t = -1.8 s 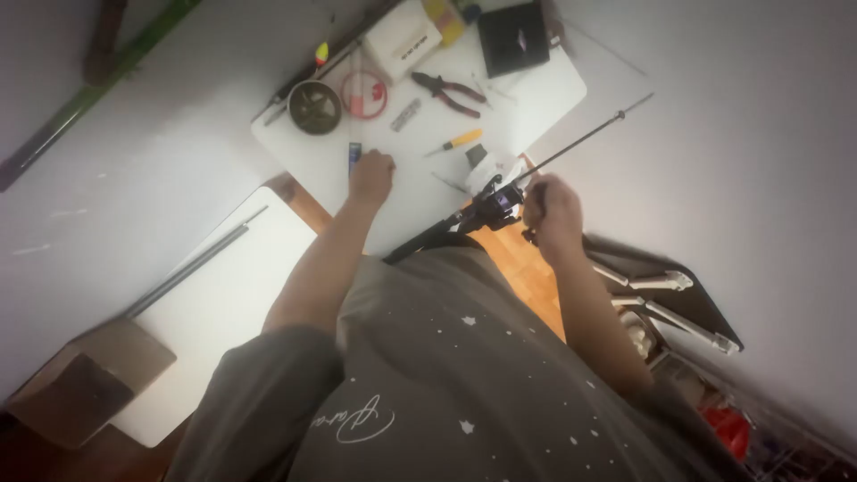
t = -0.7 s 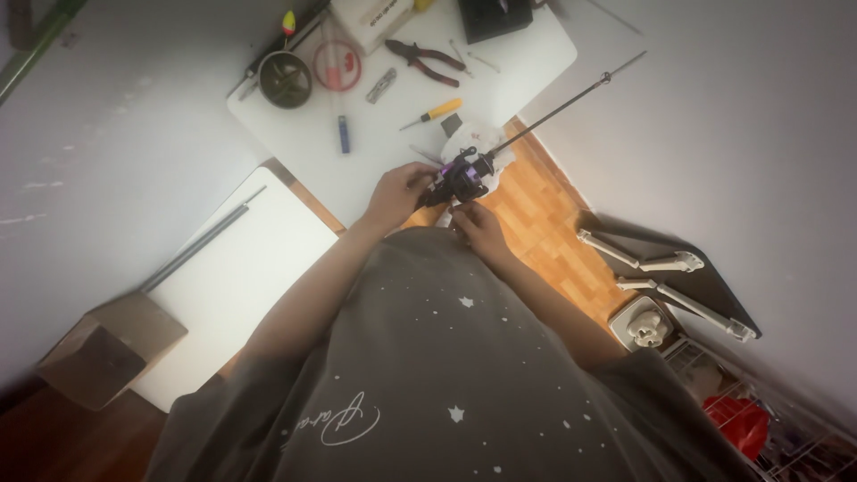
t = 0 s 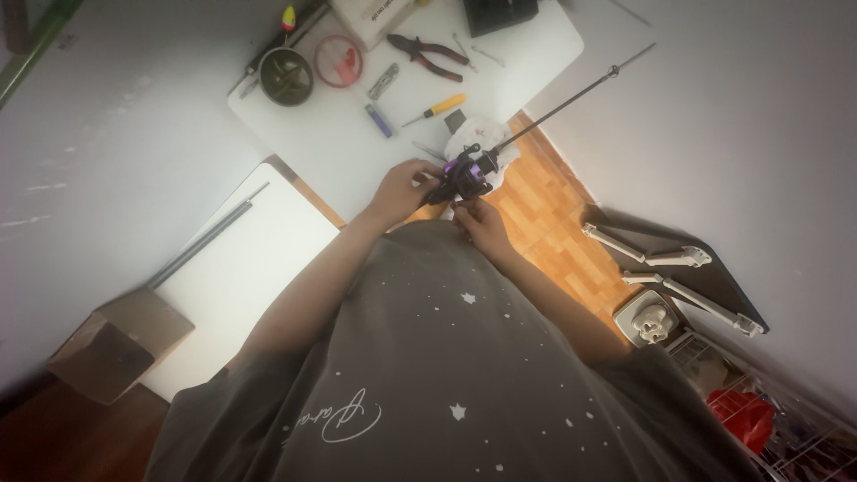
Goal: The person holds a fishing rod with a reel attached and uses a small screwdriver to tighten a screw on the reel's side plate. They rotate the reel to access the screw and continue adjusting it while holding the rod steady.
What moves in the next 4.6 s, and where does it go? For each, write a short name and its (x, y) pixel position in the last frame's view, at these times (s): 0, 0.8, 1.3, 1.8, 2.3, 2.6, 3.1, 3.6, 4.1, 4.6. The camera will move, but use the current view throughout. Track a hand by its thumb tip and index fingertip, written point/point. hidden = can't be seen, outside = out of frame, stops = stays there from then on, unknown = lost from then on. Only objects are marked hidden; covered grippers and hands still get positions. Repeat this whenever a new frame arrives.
left hand: (436, 183)/(439, 174) (430, 184)/(435, 157) (435, 182)/(441, 166) (441, 180)/(440, 176) (441, 178)/(440, 175) (448, 184)/(442, 177) (451, 198)/(441, 176) (452, 196)/(443, 177) (449, 197)/(440, 176) (436, 177)/(438, 170)

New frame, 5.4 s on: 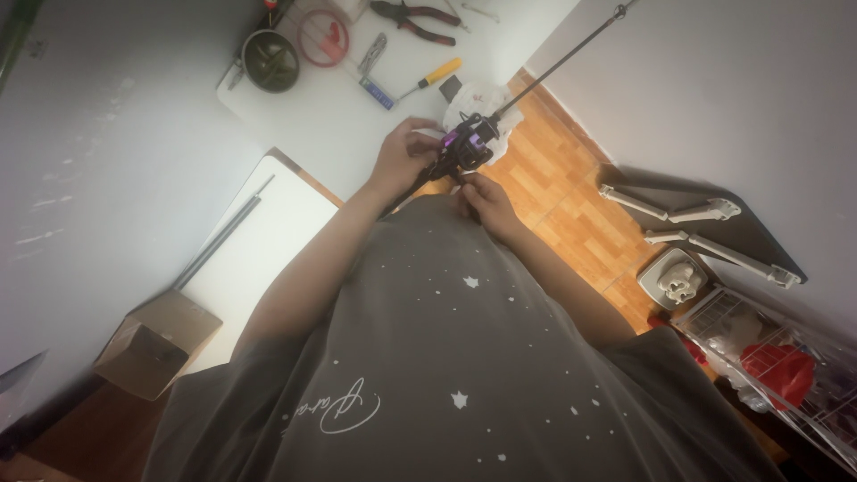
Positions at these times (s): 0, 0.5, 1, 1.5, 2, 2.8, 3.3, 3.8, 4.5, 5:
left hand: (432, 156)/(436, 127) (435, 150)/(429, 119) (433, 149)/(428, 116) (435, 153)/(431, 120) (437, 151)/(428, 109) (433, 158)/(435, 137) (435, 156)/(435, 127) (440, 153)/(437, 132) (437, 157)/(434, 145) (436, 158)/(440, 151)

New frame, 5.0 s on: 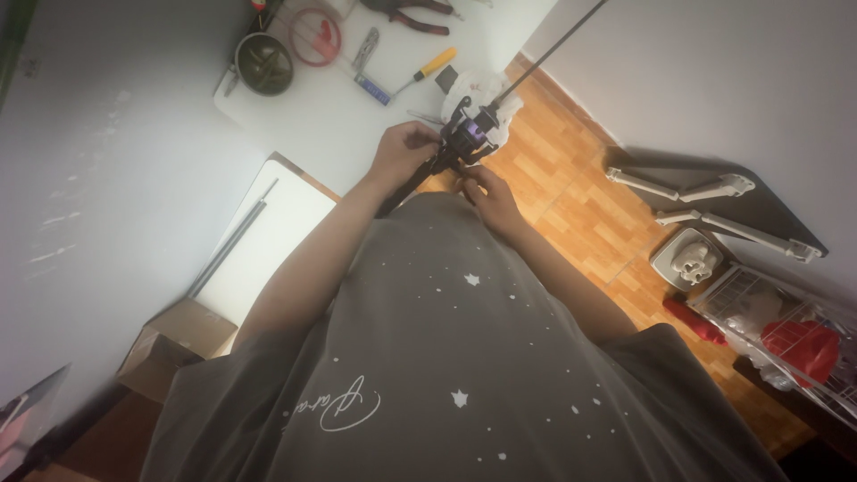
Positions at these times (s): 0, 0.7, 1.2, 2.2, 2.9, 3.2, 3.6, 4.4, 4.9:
left hand: (435, 149)/(439, 142) (440, 145)/(432, 148) (437, 147)/(439, 146) (442, 154)/(444, 132) (448, 165)/(442, 139) (435, 146)/(442, 137) (435, 145)/(444, 141) (432, 156)/(441, 129) (454, 176)/(451, 121)
right hand: (466, 181)/(459, 176) (468, 183)/(463, 169) (463, 184)/(466, 166) (515, 160)/(517, 157) (464, 209)/(461, 204) (515, 164)/(521, 163) (459, 210)/(465, 204) (504, 179)/(517, 186) (463, 214)/(473, 213)

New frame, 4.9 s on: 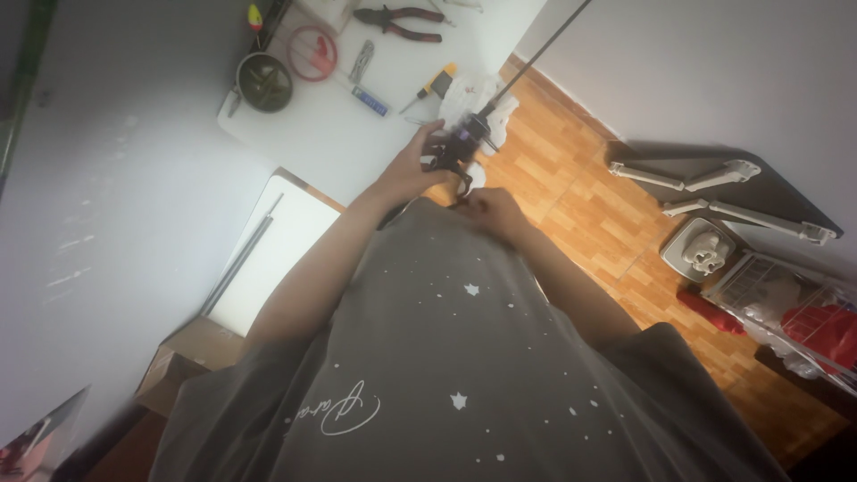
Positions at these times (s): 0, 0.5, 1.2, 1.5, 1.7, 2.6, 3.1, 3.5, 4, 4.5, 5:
left hand: (449, 176)/(442, 122) (447, 177)/(447, 150) (449, 177)/(443, 141) (447, 176)/(445, 143) (447, 176)/(445, 144) (445, 178)/(433, 154) (448, 180)/(435, 155) (446, 179)/(436, 155) (447, 180)/(436, 150) (429, 148)/(432, 146) (434, 146)/(425, 153)
right hand: (461, 213)/(471, 212) (511, 171)/(532, 178) (479, 195)/(488, 194) (499, 182)/(517, 182) (456, 219)/(477, 213) (468, 211)/(491, 206) (498, 174)/(506, 174) (483, 199)/(505, 194) (486, 191)/(490, 186) (500, 172)/(492, 161) (481, 181)/(478, 169)

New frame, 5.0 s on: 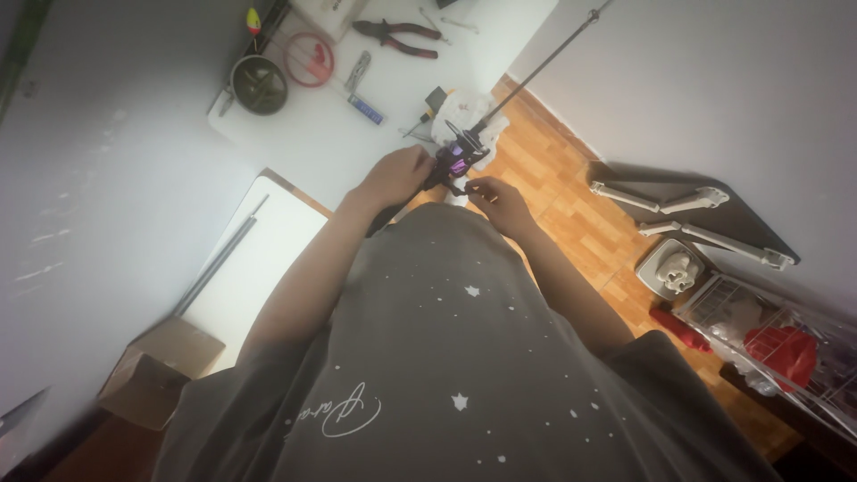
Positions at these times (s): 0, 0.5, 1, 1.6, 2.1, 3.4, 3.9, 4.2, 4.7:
fishing rod with black and purple reel: (458, 155) (461, 155) (463, 153) (464, 165) (445, 161) (431, 149) stops
cotton swab: (459, 24) (459, 24) (459, 24) (459, 24) (487, 36) (441, 134) (431, 140) (426, 137) (432, 142)
left hand: (431, 161)/(422, 167) (430, 165)/(432, 164) (433, 167)/(431, 166) (433, 172)/(429, 174) (415, 163)/(408, 148) (443, 159)/(424, 136) stops
right hand: (473, 198)/(470, 187) (473, 191)/(472, 179) (476, 192)/(474, 177) (510, 173)/(504, 165) (497, 47)/(495, 36) (470, 133)/(460, 131) (454, 141)/(455, 137) (452, 139)/(452, 136) (458, 145)/(462, 139)

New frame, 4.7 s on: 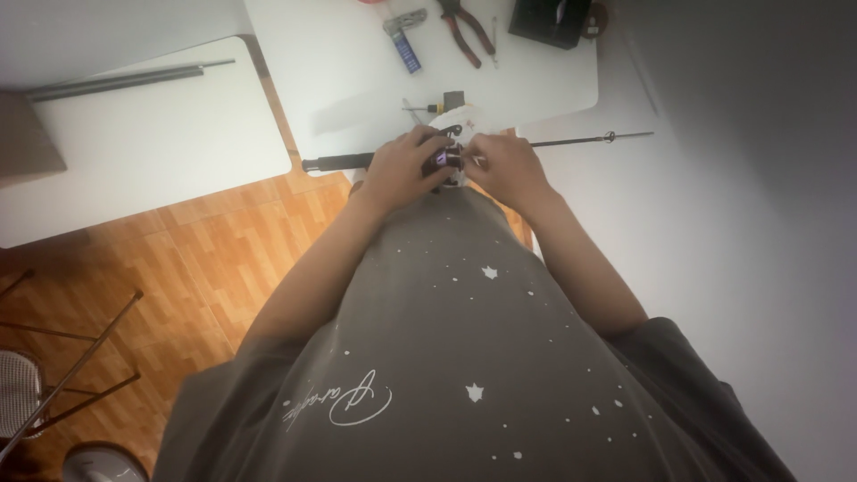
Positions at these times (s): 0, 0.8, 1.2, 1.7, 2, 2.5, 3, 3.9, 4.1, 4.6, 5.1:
left hand: (450, 172)/(449, 143) (439, 169)/(448, 140) (437, 154)/(439, 145) (440, 174)/(438, 148) (440, 171)/(439, 148) (438, 164)/(438, 150) (442, 171)/(439, 149) (443, 163)/(440, 147) (443, 167)/(440, 148) (445, 171)/(442, 149) (444, 178)/(443, 149)

